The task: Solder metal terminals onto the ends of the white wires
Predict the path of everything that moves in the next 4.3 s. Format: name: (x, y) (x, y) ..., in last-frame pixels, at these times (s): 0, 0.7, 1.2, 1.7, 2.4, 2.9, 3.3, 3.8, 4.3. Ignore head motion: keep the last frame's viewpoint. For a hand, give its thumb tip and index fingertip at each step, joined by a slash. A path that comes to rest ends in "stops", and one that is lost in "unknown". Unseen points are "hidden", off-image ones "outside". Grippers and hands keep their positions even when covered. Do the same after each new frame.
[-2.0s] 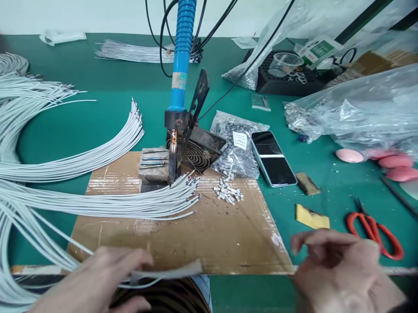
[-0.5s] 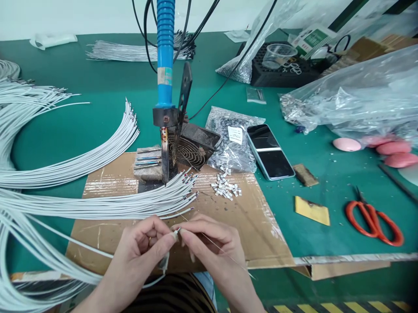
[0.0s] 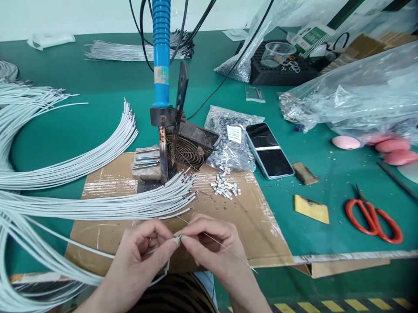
white wire: (91, 250) (90, 253) (90, 249) (90, 255) (89, 262) (89, 257) (94, 252) (97, 250) (97, 249)
thin solder wire: (221, 244) (213, 248) (211, 243) hidden hidden (208, 235) (209, 234) (210, 233) (191, 213)
small metal terminal: (180, 237) (178, 234) (177, 234) (179, 242) (168, 224) (171, 222) (171, 221) (171, 220) (170, 213)
left hand: (178, 234)/(169, 254) (176, 234)/(176, 260) (179, 232)/(173, 240) (180, 243)/(170, 246) (170, 225)/(163, 228) (169, 224)/(164, 231) (169, 223)/(164, 230) (170, 222)/(165, 231) (171, 214)/(163, 222)
right hand: (179, 237)/(176, 241) (181, 233)/(179, 250) (185, 229)/(180, 246) (190, 232)/(199, 255) (223, 205)/(222, 204) (172, 218)/(168, 219) (174, 218)/(168, 217) (174, 217)/(168, 214) (199, 207)/(189, 192)

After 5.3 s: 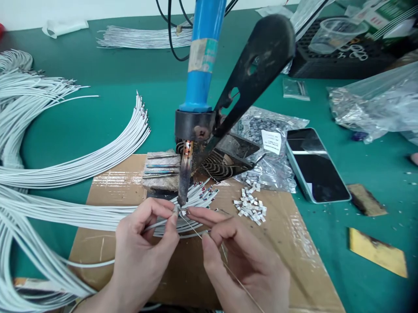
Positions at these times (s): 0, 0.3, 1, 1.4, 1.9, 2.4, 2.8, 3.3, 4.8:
thin solder wire: (225, 265) (225, 263) (226, 259) (229, 252) (231, 257) stops
left hand: (176, 215)/(173, 223) (174, 212)/(172, 222) (174, 210)/(172, 217) (177, 206)/(174, 211) (176, 207)/(174, 215) (176, 207)/(175, 214) (176, 208)/(172, 214) (178, 208)/(175, 214) (177, 209)/(175, 217)
right hand: (204, 232)/(206, 252) (204, 230)/(207, 247) (201, 224)/(203, 241) (203, 218)/(206, 237) (205, 221)/(210, 242) (202, 221)/(209, 241) (202, 221)/(207, 241) stops

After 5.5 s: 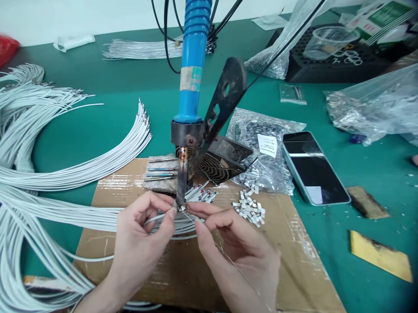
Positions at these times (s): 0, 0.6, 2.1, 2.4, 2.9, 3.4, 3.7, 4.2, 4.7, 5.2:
white wire: (99, 259) (99, 260) (103, 257) (103, 257) (102, 256) (102, 258) (101, 258) (101, 261) (103, 278) (100, 282)
thin solder wire: (225, 255) (224, 254) (222, 256) (221, 255) (221, 255) (221, 254) (221, 254) (221, 254) (228, 217) hidden
small metal terminal: (182, 208) (182, 208) (182, 210) (182, 209) (183, 209) (182, 210) (183, 210) (181, 211) (189, 234) (204, 253)
left hand: (178, 209)/(175, 216) (177, 210)/(174, 216) (175, 207)/(174, 219) (172, 206)/(174, 219) (172, 206)/(174, 219) (175, 208)/(175, 218) (175, 209)/(173, 219) (174, 211)/(172, 219) (178, 234)/(181, 247) (167, 253)/(175, 242)
right hand: (197, 219)/(201, 237) (196, 219)/(200, 237) (196, 221)/(198, 238) (196, 221)/(199, 238) (193, 221)/(197, 236) (194, 221)/(198, 235) (194, 220)/(197, 235) (192, 221)/(195, 237) (250, 217)/(243, 224) (322, 238)/(277, 234)

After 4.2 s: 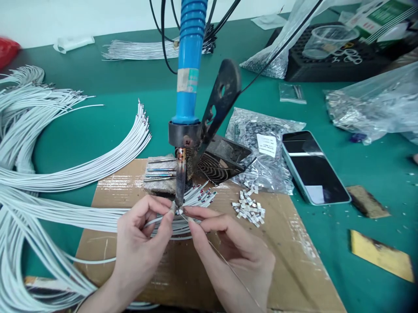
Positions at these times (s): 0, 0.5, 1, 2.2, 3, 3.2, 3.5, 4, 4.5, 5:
white wire: (100, 262) (103, 276) stops
white wire: hidden hidden (179, 241) (94, 270) (97, 266) (98, 265) (100, 264) (98, 264) stops
thin solder wire: (219, 255) (227, 217) hidden (243, 290) (246, 292) (254, 296) (245, 295) (239, 293) (245, 279) (241, 278)
small metal terminal: (180, 211) (189, 234) (202, 249) stops
small metal terminal: hidden hidden hidden hidden (197, 279) (194, 261) (193, 259) (190, 259) (188, 258) (189, 248)
left hand: (173, 212)/(171, 220) (178, 234)/(180, 248) (166, 254)/(175, 242) (188, 250)/(180, 267) (189, 261)/(184, 283) (184, 261)/(187, 284) (185, 257)/(186, 281) (189, 258)/(187, 263) (186, 258)/(184, 264) (187, 249)/(182, 255)
right hand: (191, 221)/(194, 238) (249, 217)/(242, 224) (321, 238)/(276, 234) (194, 256)/(186, 254) (188, 271)/(189, 268) (193, 268)/(191, 278) (196, 261)/(190, 273) (191, 259)/(182, 253) (207, 252)/(196, 255) (193, 245)/(188, 246)

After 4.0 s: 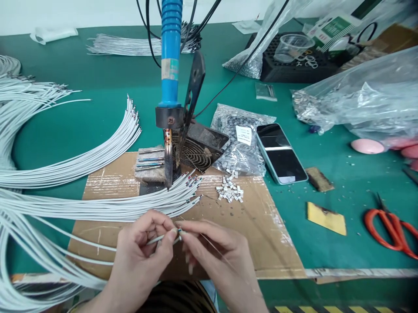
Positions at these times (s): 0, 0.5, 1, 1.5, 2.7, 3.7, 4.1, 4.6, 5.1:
white wire: (93, 243) (92, 243) (93, 241) (97, 238) (99, 239) (96, 240) (96, 236) stops
thin solder wire: (219, 252) (224, 241) (221, 239) (218, 239) (219, 240) (191, 217) (206, 237) stops
small metal terminal: (180, 233) (178, 232) (178, 223) (177, 222) (178, 222) (173, 207) (171, 199) stops
left hand: (179, 232)/(176, 236) (176, 232)/(174, 237) (176, 224)/(172, 229) (175, 221)/(173, 228) (177, 221)/(175, 229) (167, 209)/(165, 214) (165, 199)/(162, 206) stops
right hand: (180, 233)/(172, 228) (193, 225)/(184, 229) (181, 221)/(177, 221) (180, 219)/(176, 215) (180, 219)/(177, 215) (199, 210)/(198, 231) (187, 210)/(189, 226) stops

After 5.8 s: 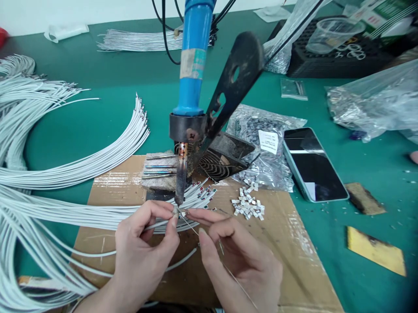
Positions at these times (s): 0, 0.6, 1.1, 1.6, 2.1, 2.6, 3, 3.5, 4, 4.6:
thin solder wire: (225, 267) (223, 263) (221, 254) stops
small metal terminal: (182, 214) (181, 211) (179, 206) stops
left hand: (174, 218)/(173, 225) (175, 215)/(171, 220) (175, 207)/(170, 211) (177, 206)/(171, 211) (175, 202)/(170, 210) (175, 204)/(169, 210) (176, 205)/(171, 212) (177, 206)/(171, 213) (176, 203)/(170, 210) (176, 202)/(171, 210)
right hand: (202, 228)/(204, 250) (198, 227)/(202, 246) (197, 219)/(200, 237) (200, 219)/(206, 240) (201, 219)/(203, 240) (199, 220)/(203, 240) (198, 218)/(201, 238) stops

